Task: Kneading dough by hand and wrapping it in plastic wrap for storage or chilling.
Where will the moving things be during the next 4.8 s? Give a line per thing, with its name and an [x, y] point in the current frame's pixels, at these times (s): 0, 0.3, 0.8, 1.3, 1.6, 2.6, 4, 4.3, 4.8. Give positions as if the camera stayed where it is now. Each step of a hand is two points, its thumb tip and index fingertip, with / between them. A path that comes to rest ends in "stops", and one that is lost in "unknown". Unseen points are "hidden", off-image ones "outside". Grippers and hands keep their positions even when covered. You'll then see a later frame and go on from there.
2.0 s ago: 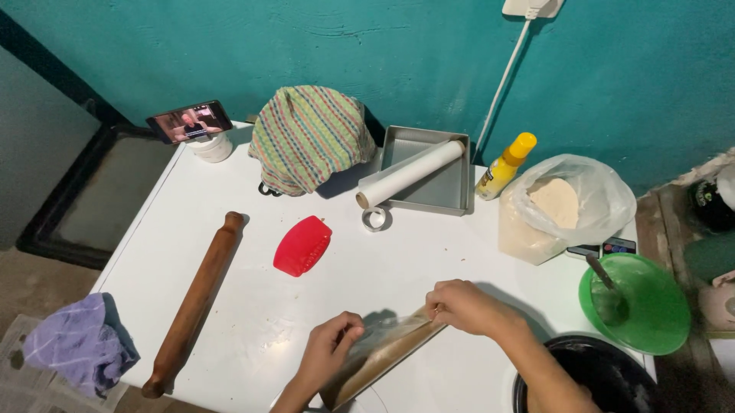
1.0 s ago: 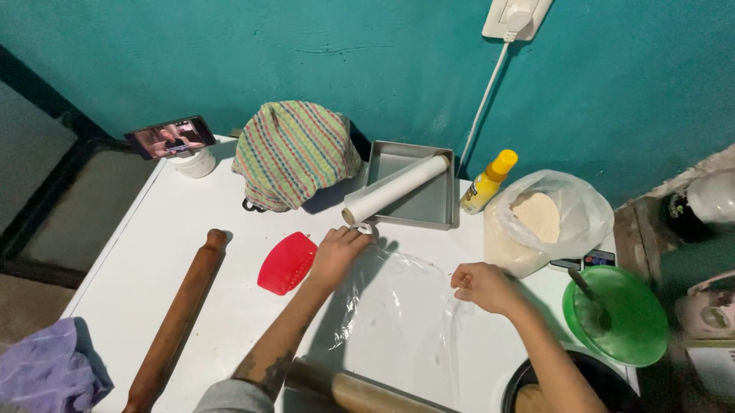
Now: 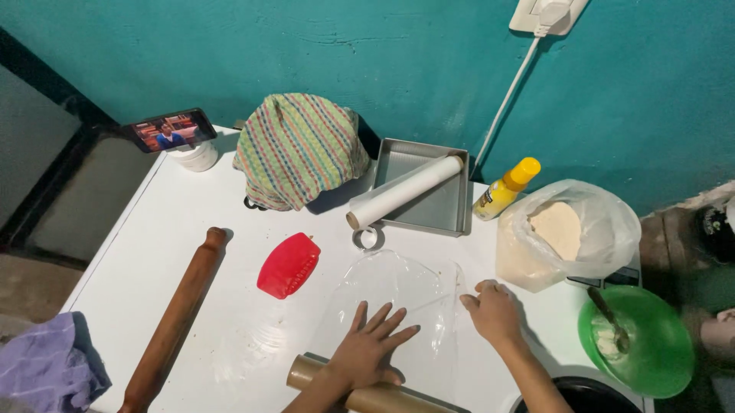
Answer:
plastic wrap roll with brown core: [377, 397] [377, 397] [377, 397] [379, 400] outside [339, 373] stops
brown dough: outside outside outside outside outside outside outside outside [552, 401]
black mixing bowl: [580, 398] [580, 398] [580, 398] [580, 398] [580, 398] [580, 398] outside outside outside
left hand: [398, 387]/[414, 326] [401, 366]/[403, 294] [399, 366]/[403, 282] outside/[404, 404] outside outside outside/[570, 400] outside/[565, 393] outside
right hand: [464, 297]/[478, 292] [467, 306]/[476, 306] [476, 297]/[469, 283] [407, 312]/[404, 293] [408, 303]/[402, 290] [587, 401]/[582, 409] outside outside outside/[640, 401]

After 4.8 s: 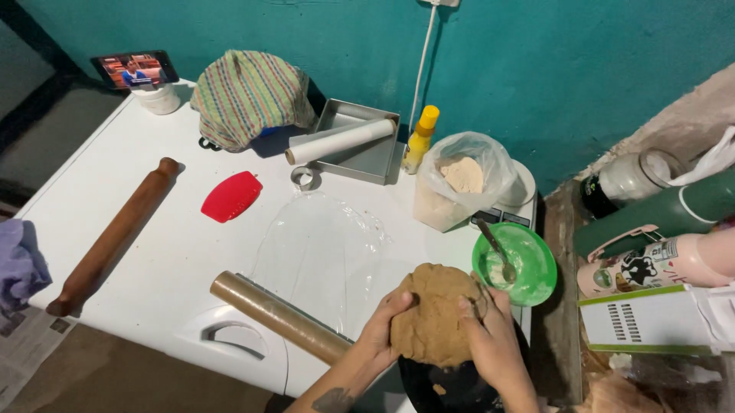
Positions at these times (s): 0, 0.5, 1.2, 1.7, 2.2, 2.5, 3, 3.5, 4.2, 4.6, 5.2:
brown dough: [439, 314] [334, 293] [262, 255] [277, 250] [272, 253] [285, 254] [277, 244] [277, 247] [290, 245] [286, 258] [291, 262]
left hand: [408, 293]/[431, 278] [287, 281]/[350, 273] [258, 261]/[292, 250] [261, 257]/[296, 247] [254, 254]/[280, 242] [241, 246]/[284, 236] [272, 243]/[304, 235] [279, 250]/[295, 234] [234, 216]/[271, 192] [308, 270]/[307, 237] [313, 276]/[308, 244]
right hand: [468, 296]/[475, 275] [349, 309]/[397, 248] [233, 270]/[275, 222] [249, 269]/[286, 229] [329, 248]/[333, 231] [351, 249]/[323, 242] [359, 255]/[346, 232] [325, 230]/[324, 208] [357, 241]/[341, 229] [314, 243]/[344, 222] [322, 240]/[340, 223]

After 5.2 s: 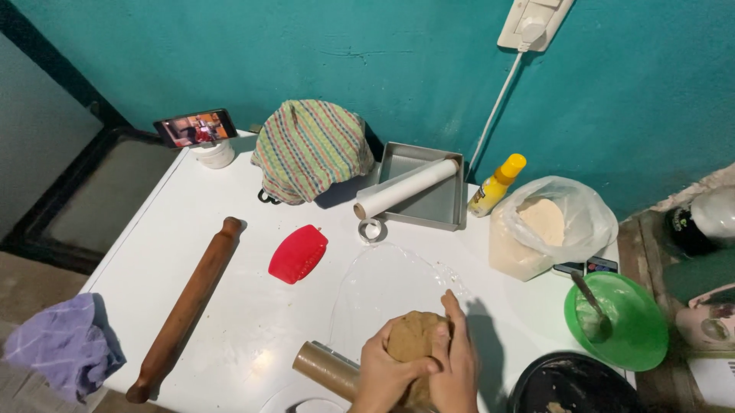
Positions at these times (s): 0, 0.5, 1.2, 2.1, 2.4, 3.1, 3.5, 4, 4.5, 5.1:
brown dough: [417, 353] [408, 367] [400, 327] [400, 320] [403, 317] stops
red dough scraper: [297, 254] [297, 254] [297, 254] [297, 254] [297, 254] [294, 247] [296, 229] [543, 368] outside outside
black mixing bowl: [574, 388] [574, 388] [574, 388] [574, 388] [574, 388] [574, 388] [574, 388] [574, 388] outside outside
left hand: [439, 365]/[419, 320] [413, 370]/[395, 329] [397, 321]/[379, 308] [419, 328]/[400, 285] [416, 366]/[400, 314] [322, 267]/[299, 233] [291, 251]/[287, 228] outside/[529, 354] [533, 407]/[519, 360] [524, 385]/[531, 352]
right hand: [443, 321]/[451, 295] [422, 357]/[420, 340] [414, 313]/[429, 302] [410, 343]/[408, 299] [407, 367]/[412, 326] [437, 351]/[437, 332] [560, 364]/[490, 327] [513, 386]/[519, 360] outside outside/[581, 399]

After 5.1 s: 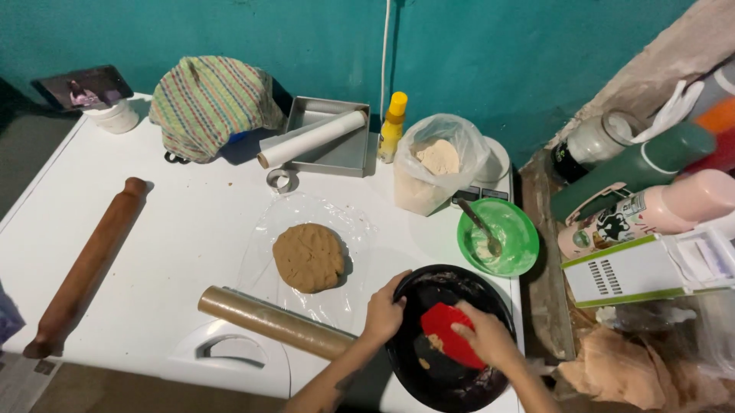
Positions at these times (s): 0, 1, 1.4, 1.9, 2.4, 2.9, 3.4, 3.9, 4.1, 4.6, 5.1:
red dough scraper: [452, 335] [465, 325] [458, 311] [352, 260] [297, 265] [299, 286] [311, 278] [347, 258] [346, 259] [331, 234] [436, 287]
black mixing bowl: [450, 337] [450, 334] [444, 321] [457, 309] stops
left hand: [401, 299]/[408, 270] [406, 284]/[410, 272] [387, 287]/[384, 270] [310, 311]/[289, 274] [248, 300]/[247, 253] [248, 292]/[261, 246] [283, 268]/[296, 245] [313, 270]/[314, 241] [314, 263]/[313, 242] [297, 262]/[297, 235] [266, 279]/[264, 254]
right hand: [454, 323]/[455, 307] [459, 304]/[450, 298] [464, 291]/[453, 286] [356, 257]/[360, 242] [290, 287]/[287, 272] [303, 303]/[291, 294] [316, 289]/[308, 283] [357, 262]/[358, 251] [364, 256]/[365, 248] [337, 262]/[326, 242] [440, 305]/[449, 291]

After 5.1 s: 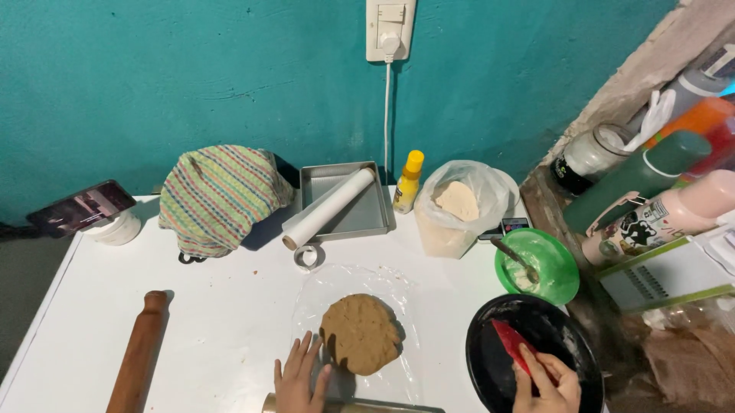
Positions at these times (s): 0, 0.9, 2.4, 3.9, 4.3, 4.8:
red dough scraper: [514, 346] [494, 365] stops
left hand: [326, 367]/[317, 340] [354, 380]/[351, 354] [358, 343]/[355, 334] [376, 371]/[361, 342] [368, 369]/[365, 350] [369, 360]/[362, 352]
right hand: [520, 363]/[527, 347] [379, 409]/[363, 399] [442, 295]/[399, 263] [362, 341]/[365, 300] [363, 348]/[342, 348] [370, 339]/[341, 342]

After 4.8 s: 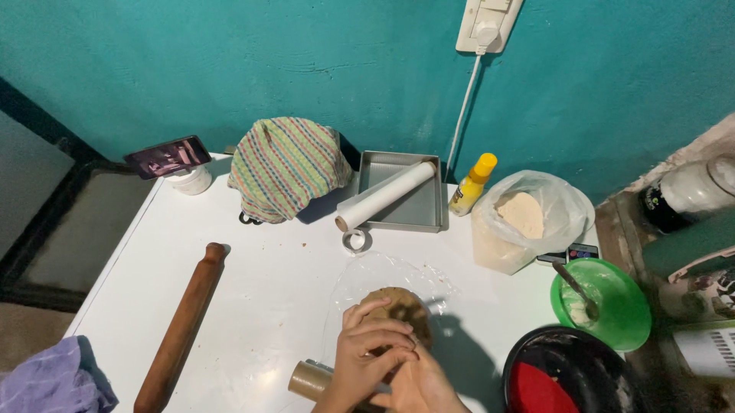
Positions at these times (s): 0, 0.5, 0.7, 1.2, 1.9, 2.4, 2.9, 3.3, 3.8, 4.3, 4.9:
left hand: [415, 353]/[409, 343] [391, 358]/[375, 321] [376, 360]/[368, 326] [373, 335]/[371, 323] [390, 337]/[391, 311] [389, 358]/[388, 323] [392, 388]/[385, 347] [392, 360]/[390, 325] [395, 336]/[395, 313] [394, 324]/[393, 302] [374, 325]/[373, 299]
right hand: [414, 333]/[384, 328] [404, 362]/[398, 340] [382, 361]/[381, 337] [384, 338]/[394, 316] [403, 353]/[409, 324] [397, 372]/[402, 338] [402, 382]/[407, 352] [397, 369]/[414, 334] [400, 354]/[408, 318] [401, 331]/[406, 305] [377, 332]/[383, 297]

